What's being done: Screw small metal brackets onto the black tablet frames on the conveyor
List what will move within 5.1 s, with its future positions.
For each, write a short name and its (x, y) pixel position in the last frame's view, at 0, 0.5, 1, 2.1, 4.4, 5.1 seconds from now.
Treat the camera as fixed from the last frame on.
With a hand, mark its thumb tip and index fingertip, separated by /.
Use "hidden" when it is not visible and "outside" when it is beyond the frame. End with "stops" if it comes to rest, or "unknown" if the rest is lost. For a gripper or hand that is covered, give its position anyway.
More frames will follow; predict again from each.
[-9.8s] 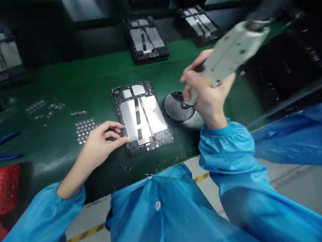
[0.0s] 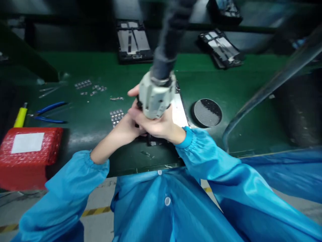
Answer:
white electric screwdriver: (157, 91) (276, 59) (266, 63) (213, 98) (241, 86) (250, 80)
black tablet frame: (174, 113) (174, 113) (174, 113) (174, 113) (146, 44) (142, 43)
black tablet frame: hidden hidden hidden hidden (72, 44) (76, 30)
right hand: (128, 112)/(128, 93) (221, 77)/(236, 63) (224, 74)/(226, 65) (200, 80)/(207, 61) (215, 84)/(231, 71) (219, 86)/(235, 66)

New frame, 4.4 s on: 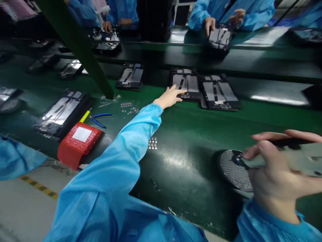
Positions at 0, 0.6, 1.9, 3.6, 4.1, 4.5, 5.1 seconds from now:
white electric screwdriver: (292, 158) (301, 156) outside hidden hidden (186, 141) (169, 141)
black tablet frame: (131, 76) (136, 69) (187, 142) stops
small metal bracket: hidden hidden hidden (160, 139) (172, 155) hidden hidden
left hand: (180, 100)/(185, 91) (149, 64)/(137, 73) (155, 144)/(151, 128) (160, 142)/(160, 141) (169, 155)/(174, 155) (170, 157)/(167, 144) (172, 158)/(168, 146)
right hand: (251, 142)/(279, 133) (255, 147)/(280, 133) (289, 176)/(303, 175) unknown

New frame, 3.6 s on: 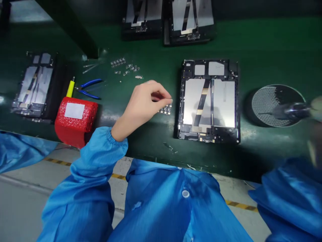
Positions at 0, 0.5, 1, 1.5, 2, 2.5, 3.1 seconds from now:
white electric screwdriver: hidden hidden (233, 81) (202, 86) (209, 85) (283, 43) outside
small metal bracket: (171, 100) (187, 117) hidden hidden hidden hidden hidden
left hand: (171, 103)/(171, 102) (184, 117)/(189, 116) (183, 119)/(179, 105) (187, 119)/(182, 107) (186, 118)/(186, 103) (187, 117)/(181, 107) (193, 117)/(184, 105)

